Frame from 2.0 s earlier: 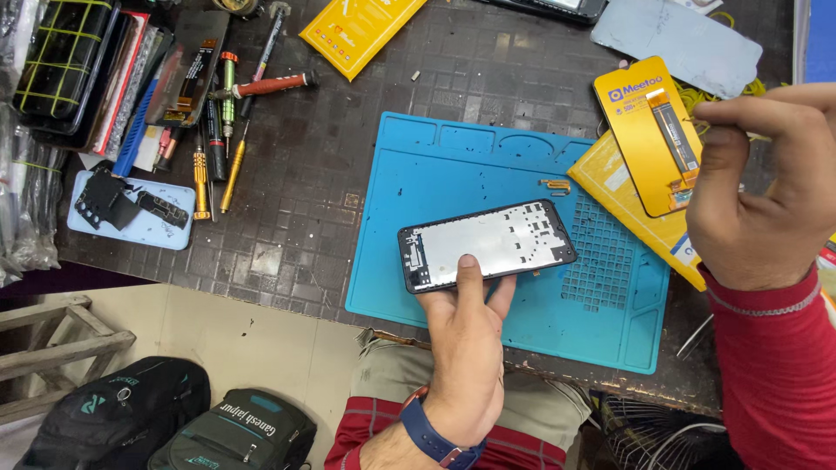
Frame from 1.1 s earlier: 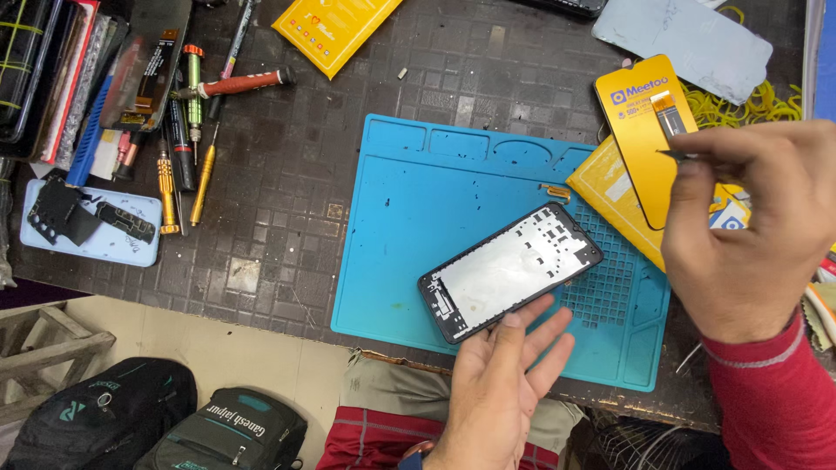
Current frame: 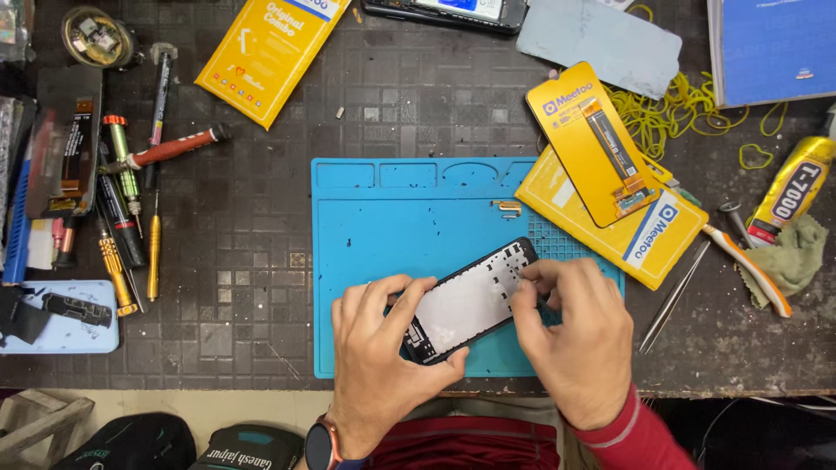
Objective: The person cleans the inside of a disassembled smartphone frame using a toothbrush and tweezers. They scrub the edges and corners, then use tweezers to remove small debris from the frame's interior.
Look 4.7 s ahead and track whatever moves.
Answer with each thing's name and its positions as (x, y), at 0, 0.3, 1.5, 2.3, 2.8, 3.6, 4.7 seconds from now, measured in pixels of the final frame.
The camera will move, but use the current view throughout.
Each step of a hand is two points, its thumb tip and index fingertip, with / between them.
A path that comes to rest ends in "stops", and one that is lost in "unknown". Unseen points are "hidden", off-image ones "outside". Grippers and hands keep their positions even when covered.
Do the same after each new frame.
disassembled smartphone frame: (470, 300) (470, 303) (463, 305) (461, 306) (462, 316) (355, 332) (444, 374)
white and orange toothbrush: (747, 265) (747, 265) (747, 265) (747, 265) (747, 265) (746, 264) (521, 371)
left hand: (457, 354)/(431, 283) (459, 366)/(430, 285) (445, 365)/(427, 290) (447, 365)/(428, 288) (439, 370)/(416, 295) (273, 361)/(320, 241) (407, 319)/(465, 288)
right hand: (526, 287)/(532, 277) (526, 276)/(533, 267) (523, 265)/(528, 259) (487, 276)/(491, 271) (541, 294)/(544, 286) (738, 274)/(751, 278) (535, 403)/(509, 353)

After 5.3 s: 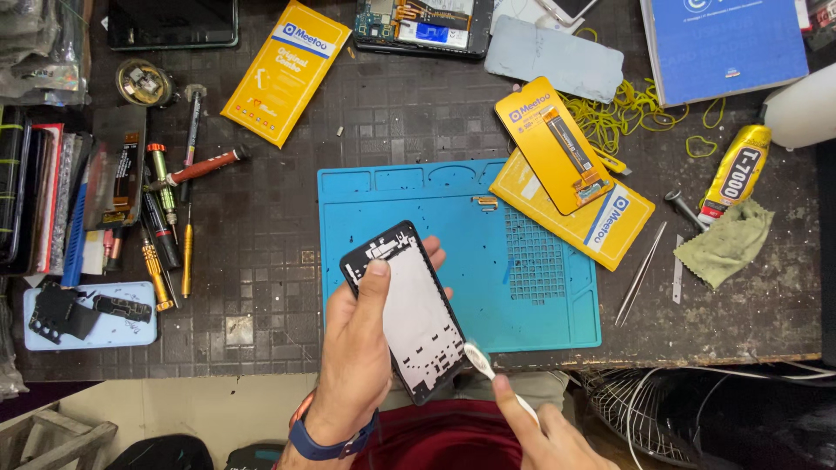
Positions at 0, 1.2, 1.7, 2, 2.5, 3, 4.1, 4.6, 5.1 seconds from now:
disassembled smartphone frame: (408, 311) (510, 325) (503, 359) (497, 351) (502, 344) (500, 340) (501, 368) (501, 369) (466, 321)
white and orange toothbrush: (519, 401) (642, 335) (632, 320) (540, 346) (564, 349) (627, 303) (604, 281) (602, 283) (529, 413)
left hand: (374, 261)/(419, 242) (383, 288)/(443, 283) (479, 365)/(491, 343) (479, 361)/(489, 338) (485, 358)/(488, 333) (487, 362)/(488, 332) (462, 344)/(523, 332) (463, 313)/(540, 315) (431, 288)/(455, 271)
right hand: (526, 414)/(490, 350) (598, 330)/(582, 314) (577, 315)/(601, 282) (543, 343)/(528, 289) (532, 334)/(544, 319) (531, 322)/(584, 299) (568, 323)/(556, 300) (550, 309)/(556, 280) (498, 397)/(517, 368)

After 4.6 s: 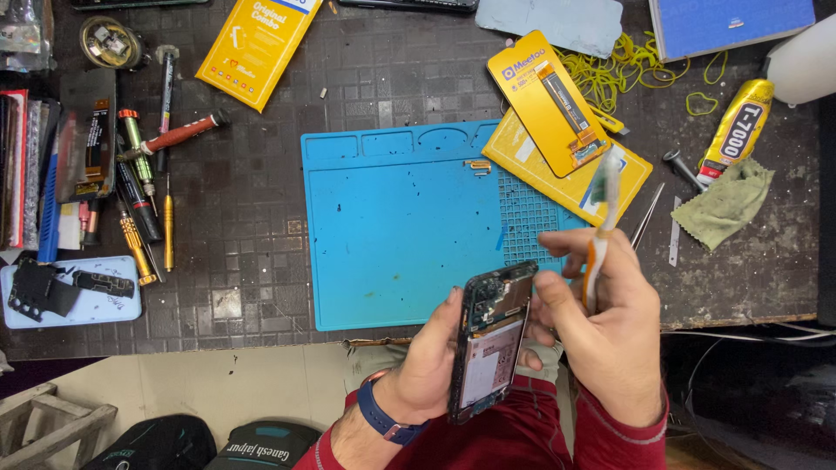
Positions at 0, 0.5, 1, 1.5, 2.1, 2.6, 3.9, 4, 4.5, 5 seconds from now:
disassembled smartphone frame: (492, 339) (457, 292) (458, 269) (404, 240) (398, 243) (400, 231) (406, 260) (405, 260) (412, 265) (405, 269)
white and orange toothbrush: (597, 248) (520, 383) (564, 323) (521, 324) (512, 306) (490, 320) (600, 378) (583, 380) (522, 412) (526, 377)
left hand: (453, 284)/(533, 285) (420, 258)/(445, 240) (464, 288)/(507, 259) (383, 242)/(468, 217) (394, 247)/(458, 221) (401, 251)/(459, 227) (336, 272)/(466, 234) (334, 271)/(465, 232) (353, 278)/(464, 231) (359, 301)/(460, 237)
right hand: (544, 278)/(550, 249) (490, 369)/(509, 339) (517, 334)/(509, 332) (515, 345)/(535, 306) (520, 357)/(513, 302) (511, 364)/(501, 308) (588, 395)/(581, 370) (575, 390)/(595, 348) (473, 387)/(494, 353) (476, 354)/(482, 352)

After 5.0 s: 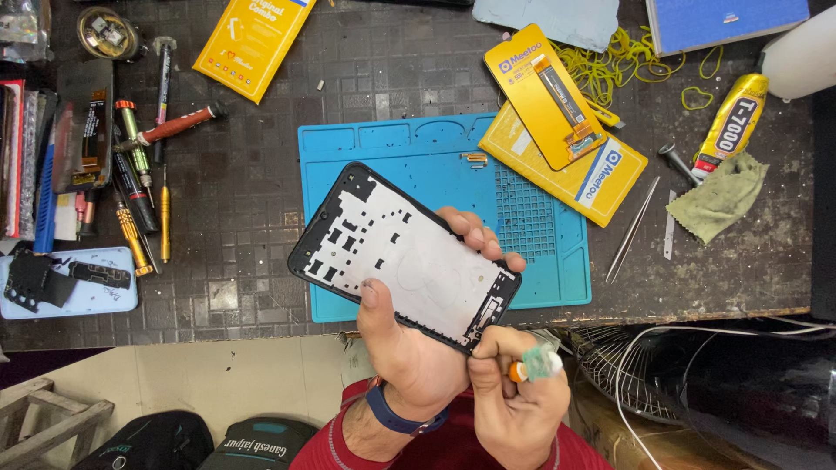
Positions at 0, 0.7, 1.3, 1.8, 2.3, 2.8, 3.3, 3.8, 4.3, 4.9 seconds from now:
disassembled smartphone frame: (405, 258) (405, 258) (399, 269) (395, 268) (387, 254) (391, 248) (400, 267) (390, 262) (401, 249) (395, 252)
white and orange toothbrush: (525, 369) (587, 387) (502, 384) (555, 383) (545, 387) (503, 356) (473, 352) (466, 349) (463, 343) (479, 364)
left hand: (359, 289)/(459, 227) (331, 291)/(449, 243) (371, 331)/(457, 235) (342, 321)/(441, 251) (305, 303)/(435, 251) (309, 313)/(449, 240) (325, 351)/(456, 267) (321, 340)/(452, 261) (327, 343)/(458, 253) (300, 310)/(452, 249)
right hand: (475, 347)/(481, 345) (545, 386)/(538, 368) (475, 344)/(489, 340) (519, 369)/(514, 355) (522, 379)/(578, 354) (510, 372)/(473, 336) (516, 372)/(472, 342) (506, 367)/(468, 338) (503, 369)/(469, 336) (515, 379)/(483, 354)

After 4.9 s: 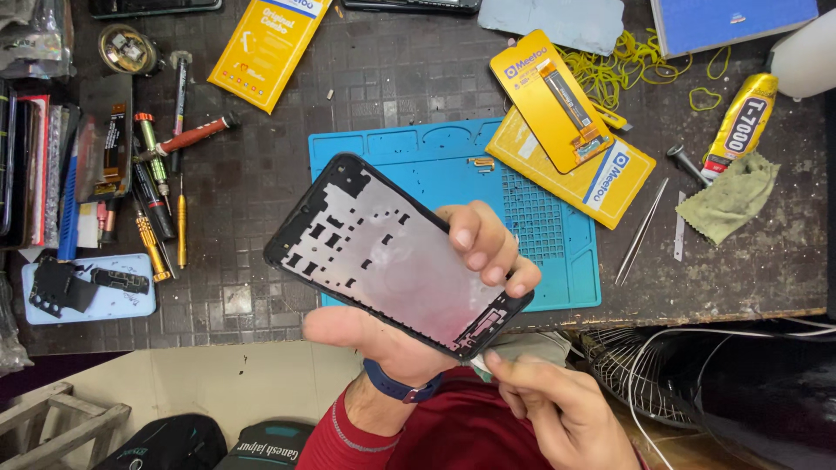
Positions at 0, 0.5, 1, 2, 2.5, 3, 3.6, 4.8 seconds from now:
disassembled smartphone frame: (398, 257) (400, 258) (399, 268) (373, 253) (405, 249) (417, 276) (419, 296) (418, 292)
white and orange toothbrush: (486, 367) (514, 394) (503, 369) (575, 336) (690, 240) (714, 239) stops
metal tweezers: (641, 232) (641, 232) (641, 232) (641, 232) (641, 232) (646, 215) (539, 268) (509, 294)
left hand: (305, 316)/(456, 253) (293, 325)/(446, 266) (335, 363)/(451, 252) (295, 311)/(417, 231) (486, 285)/(434, 204) (490, 302)/(438, 237) (479, 287)/(437, 255) (479, 284)/(434, 248)
right hand: (522, 382)/(490, 357) (504, 409)/(535, 380) (484, 349)/(491, 336) (565, 336)/(548, 347) (672, 244)/(692, 223) (637, 237)/(660, 223) (520, 284)/(528, 273) (492, 286)/(501, 287)

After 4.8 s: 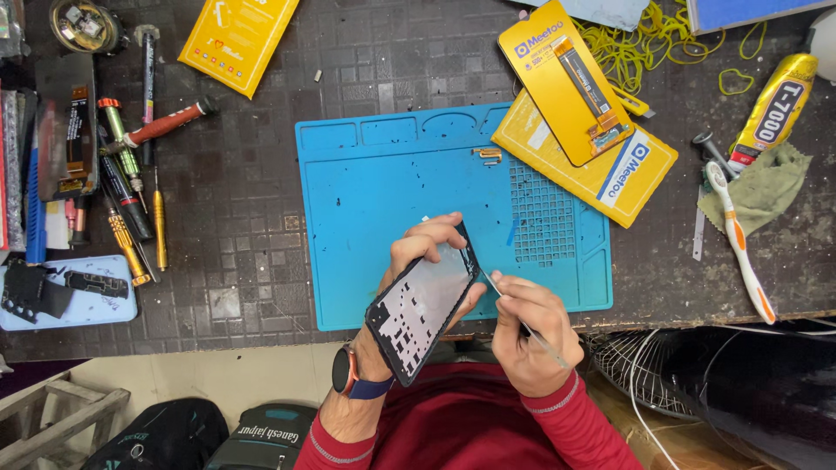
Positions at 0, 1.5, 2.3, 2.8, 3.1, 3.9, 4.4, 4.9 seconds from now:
disassembled smartphone frame: (422, 300) (411, 277) (409, 278) (413, 290) stops
metal tweezers: (526, 324) (525, 318) (527, 270) (548, 276) stops
left hand: (487, 290)/(439, 255) (477, 290)/(429, 238) (477, 298)/(429, 239) (478, 298)/(434, 255) stops
right hand: (500, 291)/(510, 295) (503, 289)/(513, 292) (503, 257)/(515, 255) (515, 277)/(534, 262) (524, 277)/(523, 264) (515, 272)/(518, 261) (513, 276)/(508, 267) (516, 274)/(508, 267)

